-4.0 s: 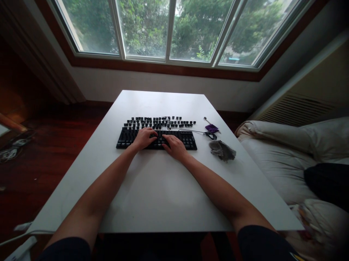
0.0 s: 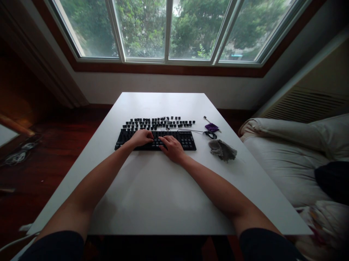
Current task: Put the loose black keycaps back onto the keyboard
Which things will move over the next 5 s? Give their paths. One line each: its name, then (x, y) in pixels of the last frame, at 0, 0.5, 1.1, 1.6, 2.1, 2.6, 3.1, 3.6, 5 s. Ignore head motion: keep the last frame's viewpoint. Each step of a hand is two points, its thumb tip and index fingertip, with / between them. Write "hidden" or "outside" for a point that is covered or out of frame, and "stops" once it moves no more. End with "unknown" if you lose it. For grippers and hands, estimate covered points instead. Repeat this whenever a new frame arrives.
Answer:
black keycap: (152, 128) (153, 128) (154, 127) (151, 129) (149, 137) (150, 138) (150, 138) (149, 138) hidden
left hand: (152, 141)/(153, 140) (154, 134)/(154, 132) (155, 129)/(156, 127) (150, 130)/(151, 129) (148, 139)/(150, 139) (149, 139)/(149, 140) (147, 139)/(149, 139) (148, 140)/(149, 140) (152, 129)/(152, 128)

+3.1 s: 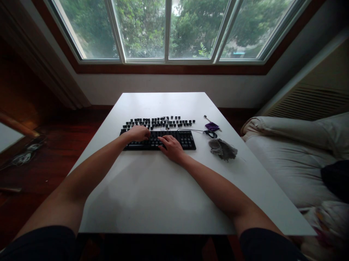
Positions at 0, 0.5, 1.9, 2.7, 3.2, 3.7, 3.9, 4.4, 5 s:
black keycap: hidden hidden (150, 128) (145, 138) (145, 138) hidden hidden hidden hidden
left hand: (146, 139)/(148, 139) (147, 140)/(148, 140) (151, 128)/(151, 127) (144, 140)/(145, 139) (146, 138)/(143, 136) (146, 139)/(145, 124) (146, 132)/(146, 127) (149, 129)/(149, 128) (146, 129)/(147, 128)

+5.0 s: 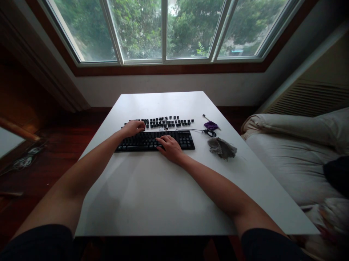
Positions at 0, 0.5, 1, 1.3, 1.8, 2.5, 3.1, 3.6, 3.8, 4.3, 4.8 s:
black keycap: (143, 130) (140, 139) (140, 139) (140, 138) (140, 139) hidden hidden hidden hidden hidden hidden
black keycap: hidden (141, 129) (141, 129) (141, 129) (141, 129) (141, 129) (141, 128) (142, 128) (141, 128) (137, 131) (137, 138)
left hand: (144, 129)/(145, 129) (140, 138)/(141, 139) (141, 139)/(141, 140) (140, 138)/(141, 140) (141, 141)/(141, 140) (140, 138)/(138, 127) (143, 129)/(144, 128) (144, 130)/(143, 129) (144, 129)/(144, 129) (138, 132)/(139, 133) (138, 140)/(139, 141)

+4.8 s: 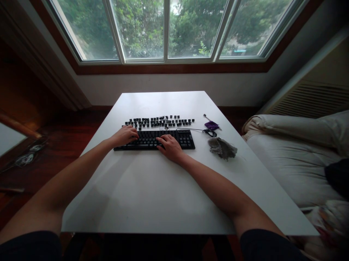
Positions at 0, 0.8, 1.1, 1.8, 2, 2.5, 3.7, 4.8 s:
left hand: (138, 139)/(139, 139) (138, 139)/(138, 140) (138, 138)/(138, 139) (136, 139)/(138, 140) (137, 141)/(138, 140) (137, 139)/(137, 138) (137, 139)/(136, 125) (139, 127)/(140, 127)

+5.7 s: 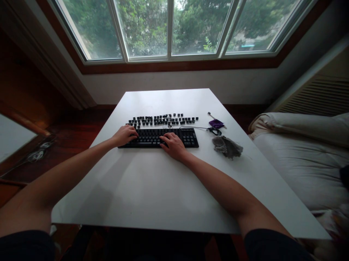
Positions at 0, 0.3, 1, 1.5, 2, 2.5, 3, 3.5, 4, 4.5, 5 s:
black keycap: hidden hidden hidden (138, 126) (138, 126) (140, 126) (142, 126) (143, 128) (143, 128) (135, 133) (133, 134)
left hand: (137, 137)/(138, 137) (138, 138)/(138, 137) (138, 137)/(133, 121) (137, 126)/(139, 125) (139, 126)/(140, 127) (141, 127)/(141, 128) (143, 127)/(143, 127) (146, 130)/(145, 130) (144, 131)/(145, 129) (134, 135)/(137, 132) (131, 137)/(135, 135)

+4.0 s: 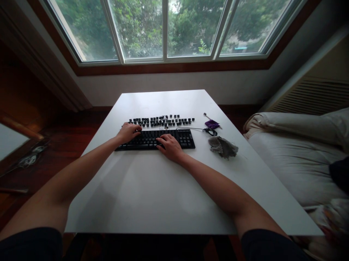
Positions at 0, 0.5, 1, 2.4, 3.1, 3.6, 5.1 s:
black keycap: (139, 130) (131, 135) (129, 136) stops
left hand: (140, 133)/(142, 131) (131, 137)/(133, 134) (127, 139)/(131, 137) (128, 140)/(130, 138) stops

